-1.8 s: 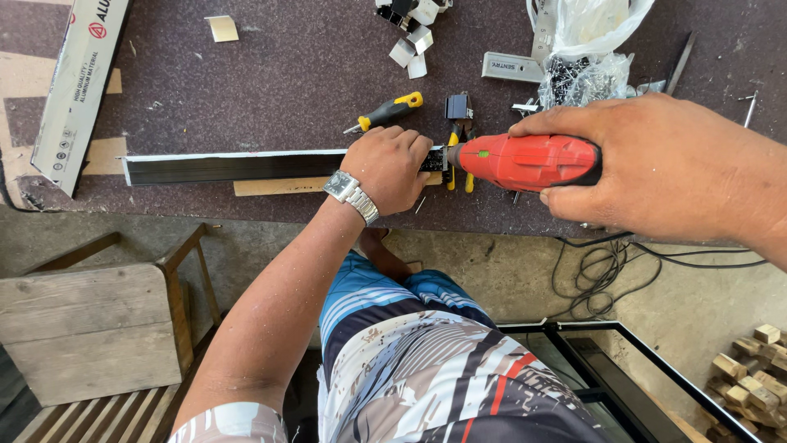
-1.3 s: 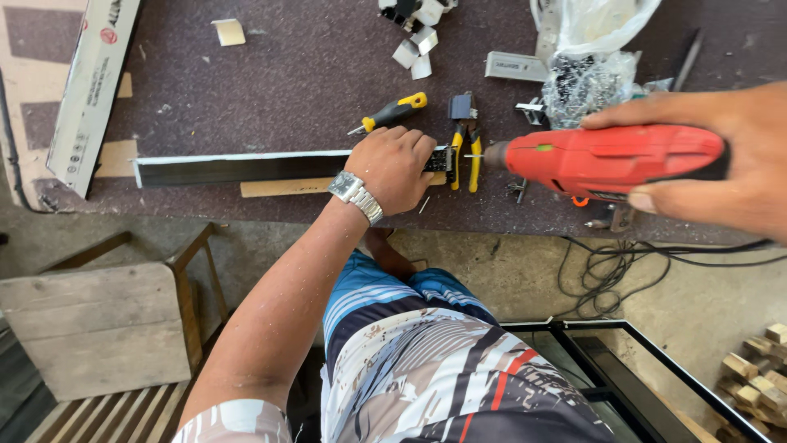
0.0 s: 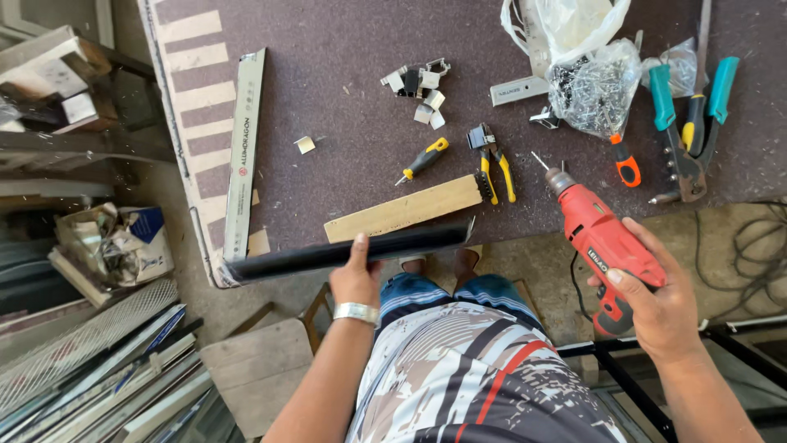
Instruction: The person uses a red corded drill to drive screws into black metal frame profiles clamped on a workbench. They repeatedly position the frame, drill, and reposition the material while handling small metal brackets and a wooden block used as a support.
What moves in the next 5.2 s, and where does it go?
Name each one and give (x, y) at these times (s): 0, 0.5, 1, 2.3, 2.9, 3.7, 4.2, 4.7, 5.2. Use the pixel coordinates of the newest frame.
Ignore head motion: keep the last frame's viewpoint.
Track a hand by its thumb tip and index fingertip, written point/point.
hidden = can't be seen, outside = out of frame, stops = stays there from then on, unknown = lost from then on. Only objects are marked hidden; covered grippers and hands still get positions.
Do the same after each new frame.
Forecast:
red corded drill: (605, 241) (548, 275) (529, 277) (511, 238) stops
black aluminum frame profile with white labeled film: (350, 252) (375, 236) (368, 236) (361, 240) stops
left hand: (358, 231)/(362, 237) (371, 221)/(385, 229) (403, 257)/(405, 253) (427, 213)/(436, 180) stops
right hand: (612, 276)/(625, 226) (552, 317)/(570, 266) (530, 322)/(552, 269) (514, 275)/(525, 212) stops

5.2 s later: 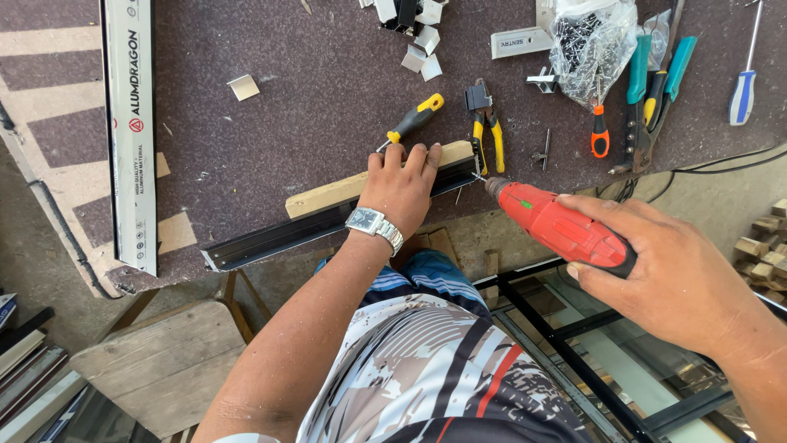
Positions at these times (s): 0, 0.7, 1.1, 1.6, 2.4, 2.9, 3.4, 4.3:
red corded drill: (562, 226) (562, 220) (561, 216) (554, 218) (559, 208) (550, 210) (588, 199) (565, 203)
right hand: (575, 274)/(569, 197) (578, 266)/(567, 190) (579, 262)/(566, 187) (575, 264)/(561, 187) (577, 249)/(561, 178) (575, 255)/(558, 181) (607, 247)/(592, 168) (582, 247)/(569, 171)

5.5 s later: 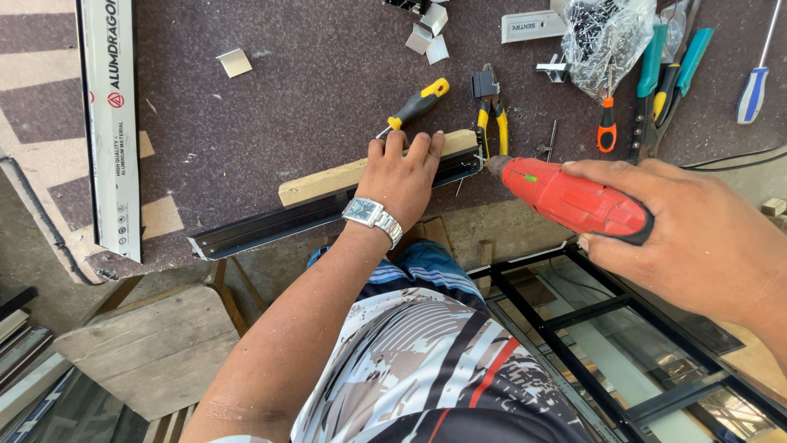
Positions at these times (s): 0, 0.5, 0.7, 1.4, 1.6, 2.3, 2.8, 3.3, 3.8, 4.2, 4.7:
red corded drill: (572, 199) (562, 198) (561, 199) (553, 204) (552, 205) (556, 204) (549, 188) (556, 192) (571, 209) (700, 153) (656, 207)
black aluminum frame profile with white labeled film: (337, 207) (337, 206) (336, 206) (337, 206) (336, 206) (348, 202) (354, 195) (345, 198) (348, 195) (354, 194) (359, 199)
left hand: (422, 169)/(437, 131) (422, 169)/(437, 132) (422, 170)/(436, 133) (421, 171)/(436, 133) (421, 171)/(435, 134) (423, 174)/(431, 152) (422, 167)/(432, 136) (419, 169)/(437, 133) (439, 188)/(451, 136) (443, 193)/(464, 131) (409, 211)/(410, 172)
right hand: (588, 246)/(574, 169) (584, 242)/(565, 164) (582, 243)/(564, 166) (575, 251)/(557, 173) (575, 252)/(555, 176) (565, 252)/(544, 221) (564, 240)/(538, 186) (612, 231)/(581, 222) (617, 244)/(560, 182) (738, 195)/(699, 114) (669, 237)/(675, 192)

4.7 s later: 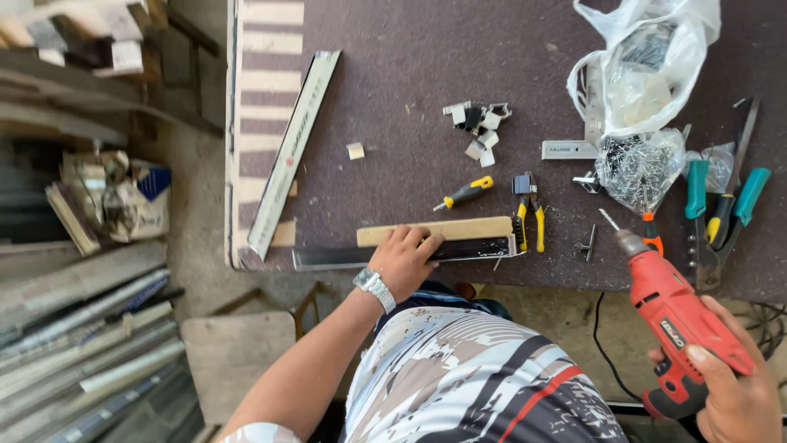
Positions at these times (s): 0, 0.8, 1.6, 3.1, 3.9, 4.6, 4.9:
red corded drill: (682, 320) (559, 351) (546, 309) (603, 318) (582, 284) (577, 274) (576, 266)
black aluminum frame profile with white labeled film: (405, 253) (362, 187) stops
black aluminum frame profile with white labeled film: (293, 154) (293, 154) (293, 176) (397, 255) stops
left hand: (434, 265)/(440, 236) (378, 77)/(363, 43) (306, 134)/(285, 94) (457, 257)/(473, 217) (452, 245)/(470, 218) stops
right hand: (694, 351)/(708, 311) (547, 391)/(585, 359) (534, 343)/(569, 308) (616, 362)/(616, 301) (597, 327)/(589, 261) (592, 313)/(581, 250) (599, 300)/(574, 240)

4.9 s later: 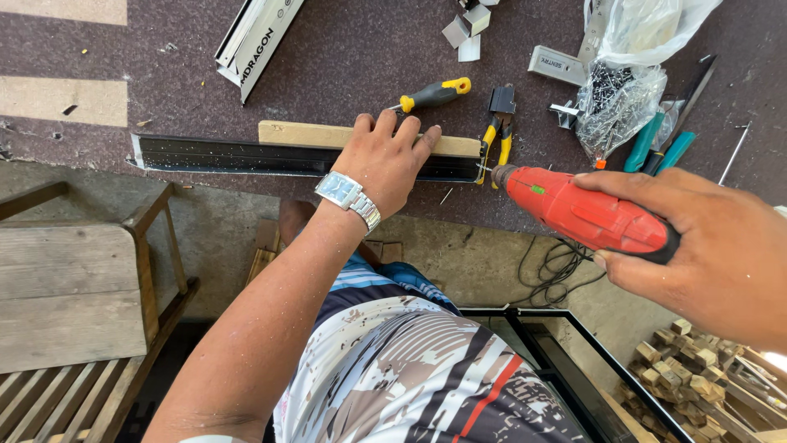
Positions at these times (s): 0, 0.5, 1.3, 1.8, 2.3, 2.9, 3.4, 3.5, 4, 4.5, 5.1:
red corded drill: (588, 215) (584, 204) (589, 209) (605, 215) (596, 216) (591, 216) (574, 223) (572, 221) (570, 221) (567, 223) (608, 219)
right hand: (613, 262)/(591, 180) (613, 254)/(589, 174) (617, 259)/(592, 178) (632, 267)/(613, 182) (616, 263)/(605, 185) (620, 265)/(600, 188) (602, 275)/(579, 194) (599, 275)/(576, 193) (603, 277)/(570, 188) (609, 278)/(566, 194) (644, 271)/(597, 186)

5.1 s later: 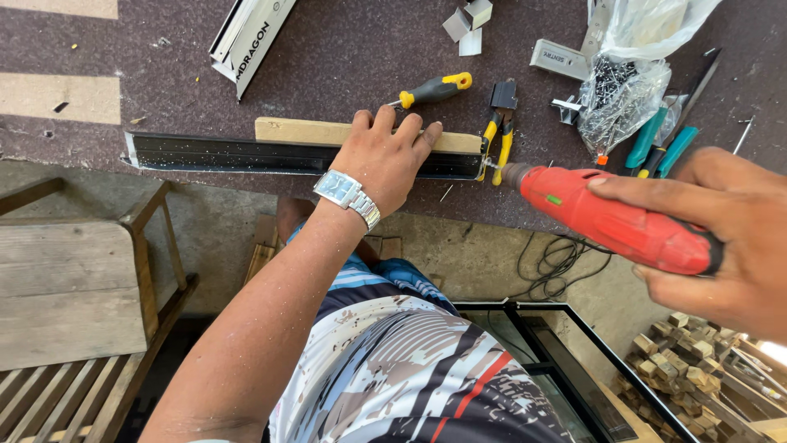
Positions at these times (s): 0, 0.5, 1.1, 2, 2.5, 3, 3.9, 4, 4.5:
red corded drill: (612, 218) (590, 240) (582, 241) (582, 241) (583, 240) (573, 241) (559, 245) stops
right hand: (648, 271)/(601, 183) (615, 292)/(598, 212) (606, 292)/(588, 211) (610, 298)/(589, 213) (604, 293)/(589, 209) (599, 299)/(590, 263) (586, 301)/(566, 222) (587, 302)/(563, 223) (582, 299)/(556, 220)

